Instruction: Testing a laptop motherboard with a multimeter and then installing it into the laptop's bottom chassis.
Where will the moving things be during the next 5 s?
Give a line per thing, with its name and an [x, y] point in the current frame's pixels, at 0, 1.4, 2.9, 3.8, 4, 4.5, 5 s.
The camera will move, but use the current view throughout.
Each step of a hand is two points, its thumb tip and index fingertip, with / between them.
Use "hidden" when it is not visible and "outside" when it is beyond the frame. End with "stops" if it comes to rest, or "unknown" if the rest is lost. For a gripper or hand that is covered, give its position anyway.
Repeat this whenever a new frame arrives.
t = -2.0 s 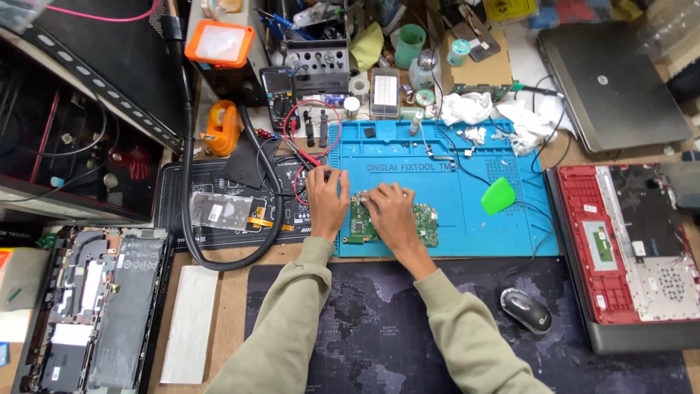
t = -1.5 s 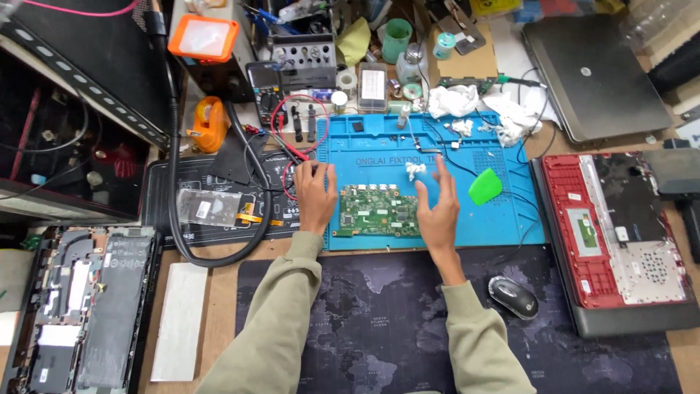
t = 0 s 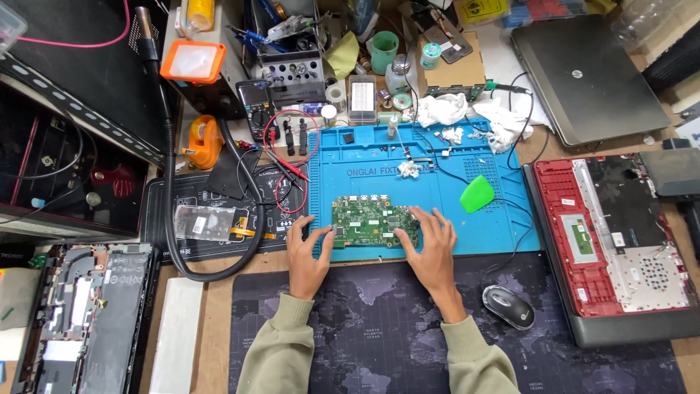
green laptop motherboard: [374, 222] [199, 282] [105, 294] stops
left hand: [331, 233]/[331, 230] [138, 300]/[142, 296] [272, 250]/[271, 240] [321, 254]/[317, 241] [318, 255]/[316, 242] [465, 239]/[467, 232] [573, 225]/[553, 220]
right hand: [395, 232]/[408, 209] [229, 305]/[228, 284] [336, 221]/[325, 216] [356, 238]/[346, 232] [393, 217]/[381, 207] [572, 178]/[566, 163] [647, 209]/[664, 215]

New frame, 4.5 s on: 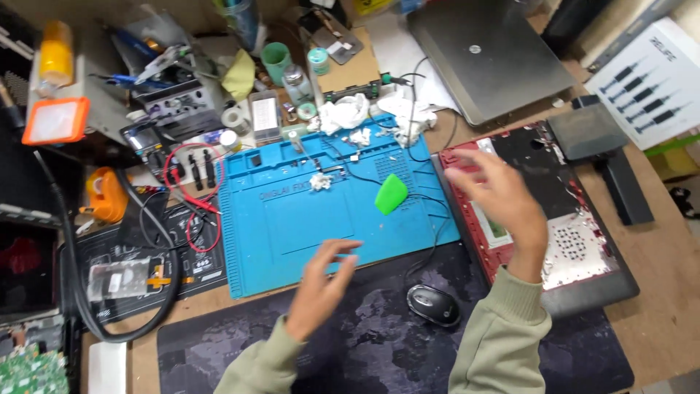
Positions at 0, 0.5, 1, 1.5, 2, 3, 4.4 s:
red laptop palmrest chassis: [530, 208] [521, 207] [514, 207] [516, 211] [476, 217] [299, 264] [297, 266]
left hand: [355, 258]/[364, 246] [466, 219]/[459, 212] [463, 212]/[458, 208] [474, 208]/[445, 188] [415, 221]/[400, 192] [257, 302]/[257, 279] [262, 332]/[271, 335]
right hand: [451, 173]/[452, 155] [551, 182]/[573, 182] [545, 180]/[573, 177] [544, 183]/[563, 177] [523, 189]/[537, 177] [296, 223]/[315, 210] [266, 235]/[273, 217]

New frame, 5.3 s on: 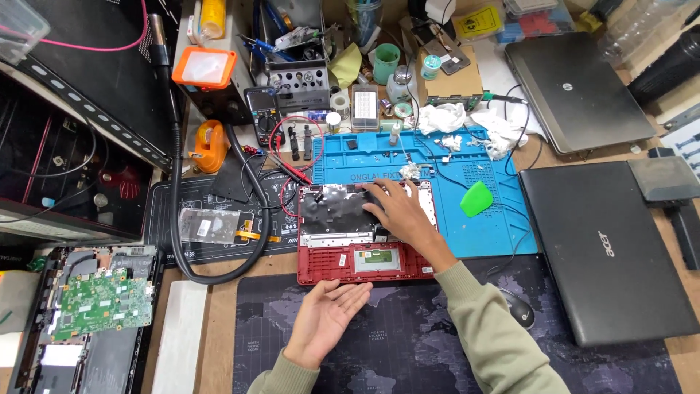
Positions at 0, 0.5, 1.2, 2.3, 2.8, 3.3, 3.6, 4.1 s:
left hand: [334, 279]/[343, 279] [333, 283]/[356, 281] [286, 222]/[296, 207] [292, 208]/[297, 197] [296, 211]/[305, 200] [297, 212]/[306, 203] [299, 213]/[308, 203] [307, 210]/[303, 190]
right hand: [365, 205]/[362, 186] [411, 206]/[412, 191] [419, 205]/[423, 191] [442, 199]/[439, 192] [455, 200]/[446, 199] [471, 201]/[462, 208] [477, 202]/[469, 208] [451, 199]/[449, 200]

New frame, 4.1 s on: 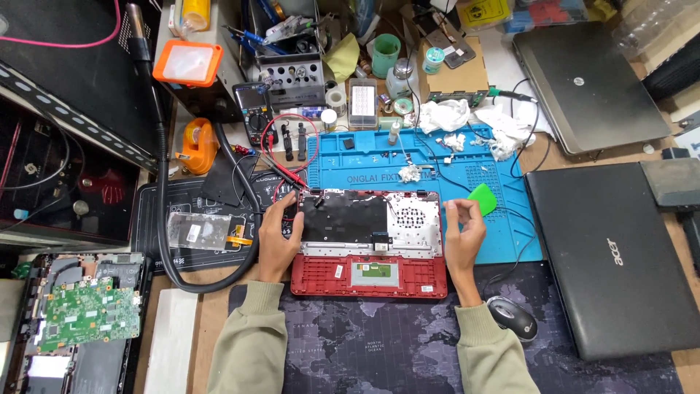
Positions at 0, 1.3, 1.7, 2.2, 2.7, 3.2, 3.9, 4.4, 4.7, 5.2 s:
left hand: [300, 214]/[295, 193] [311, 210]/[304, 182] [297, 210]/[304, 191] stops

